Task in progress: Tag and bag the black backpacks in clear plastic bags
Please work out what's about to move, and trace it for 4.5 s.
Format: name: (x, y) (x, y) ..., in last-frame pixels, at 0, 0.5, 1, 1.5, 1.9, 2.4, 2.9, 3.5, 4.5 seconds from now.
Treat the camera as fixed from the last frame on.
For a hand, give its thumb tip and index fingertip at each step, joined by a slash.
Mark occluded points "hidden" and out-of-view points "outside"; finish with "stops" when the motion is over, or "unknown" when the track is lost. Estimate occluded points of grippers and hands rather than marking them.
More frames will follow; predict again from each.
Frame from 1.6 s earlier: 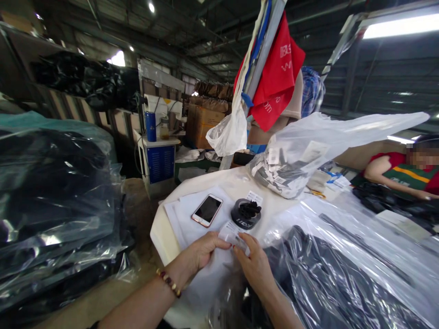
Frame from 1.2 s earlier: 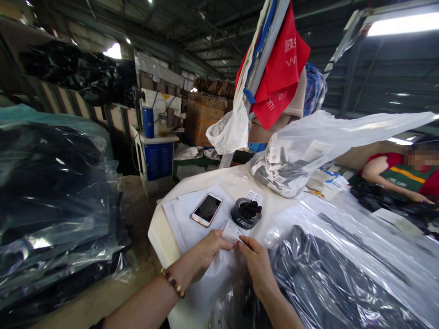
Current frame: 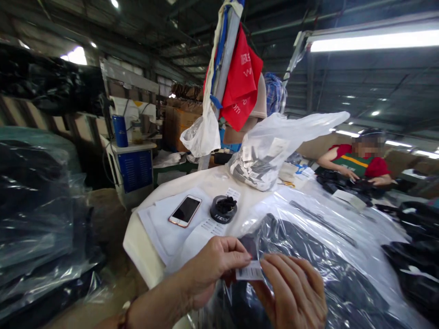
small barcode sticker: (250, 271) (292, 299) (337, 243) (336, 274) (331, 273) (330, 280) (329, 283) (327, 286) (327, 288)
left hand: (258, 260)/(247, 262) (298, 292)/(281, 292) (340, 239)/(331, 240) (341, 272)/(335, 271) (335, 271)/(330, 271) (333, 279)/(330, 277) (330, 281)/(328, 280) (326, 282)/(323, 281) (325, 283)/(321, 272)
right hand: (256, 272)/(262, 267) (307, 312)/(303, 297) (287, 314)/(280, 274) (276, 322)/(283, 277) (290, 293)/(279, 279) (293, 306)/(294, 286) (291, 310)/(291, 285) (288, 312)/(294, 285) (290, 303)/(293, 281)

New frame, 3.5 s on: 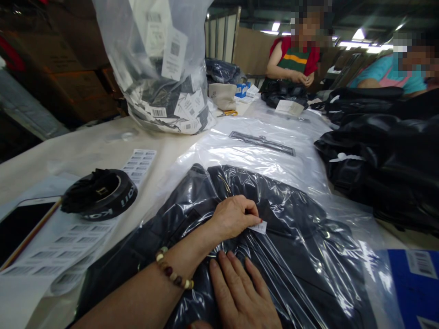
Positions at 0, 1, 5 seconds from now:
left hand: (258, 221)/(255, 222) (258, 223)/(253, 213) unknown
right hand: (193, 328)/(212, 263) (193, 314)/(209, 260) unknown

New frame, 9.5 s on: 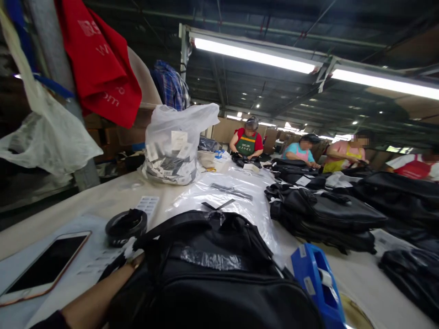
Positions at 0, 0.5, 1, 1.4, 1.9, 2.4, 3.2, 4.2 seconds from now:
black backpack with hang tag: hidden hidden (206, 305) (214, 306) (217, 304) (215, 308) (211, 328) outside

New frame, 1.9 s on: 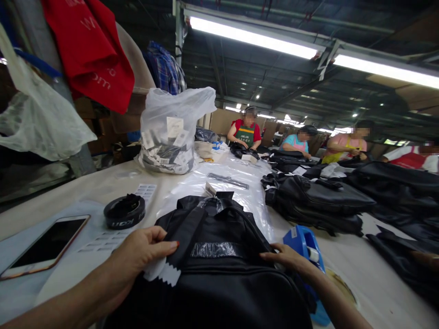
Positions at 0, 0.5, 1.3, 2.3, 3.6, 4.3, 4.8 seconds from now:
black backpack with hang tag: (213, 270) (213, 273) (212, 289) (206, 292) (209, 256) (208, 246) (208, 246)
left hand: (180, 241)/(163, 248) (183, 245)/(179, 252) (188, 251)/(178, 250) (173, 267)/(180, 242) (233, 243)/(234, 228) (231, 236)/(234, 226) (230, 230)/(236, 227)
right hand: (262, 254)/(265, 251) (249, 232)/(252, 235) (238, 261)/(241, 248) (250, 275)/(255, 252) (233, 239)/(232, 245) (213, 196)/(223, 201) unknown

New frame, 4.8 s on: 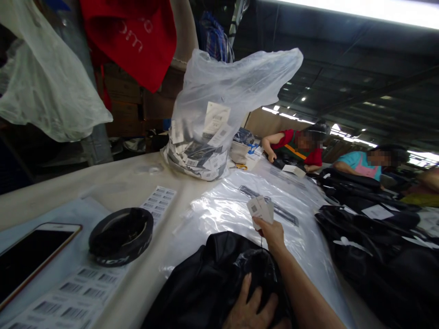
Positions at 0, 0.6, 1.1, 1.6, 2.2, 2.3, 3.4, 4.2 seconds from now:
left hand: outside/(292, 325) outside/(289, 322) outside/(293, 315) (262, 278)/(264, 285) (244, 281)/(247, 291) (240, 282)/(241, 287) (251, 293)/(242, 300) unknown

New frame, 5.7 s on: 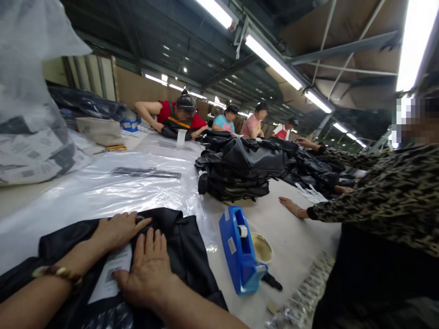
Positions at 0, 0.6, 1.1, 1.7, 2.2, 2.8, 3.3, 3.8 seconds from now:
black backpack with hang tag: (117, 279) (122, 279) (127, 280) (108, 265) (117, 261) (131, 258) stops
clear plastic packing bag: (130, 190) (130, 190) (130, 190) (132, 193) (128, 190) (127, 189) (127, 195) (126, 200)
right hand: (103, 277)/(139, 236) (266, 241)/(261, 236) (227, 215)/(234, 218) (145, 214)/(140, 210) (145, 184)/(149, 193) (154, 215)/(150, 211) (158, 224)/(139, 225) (169, 229)/(150, 226)

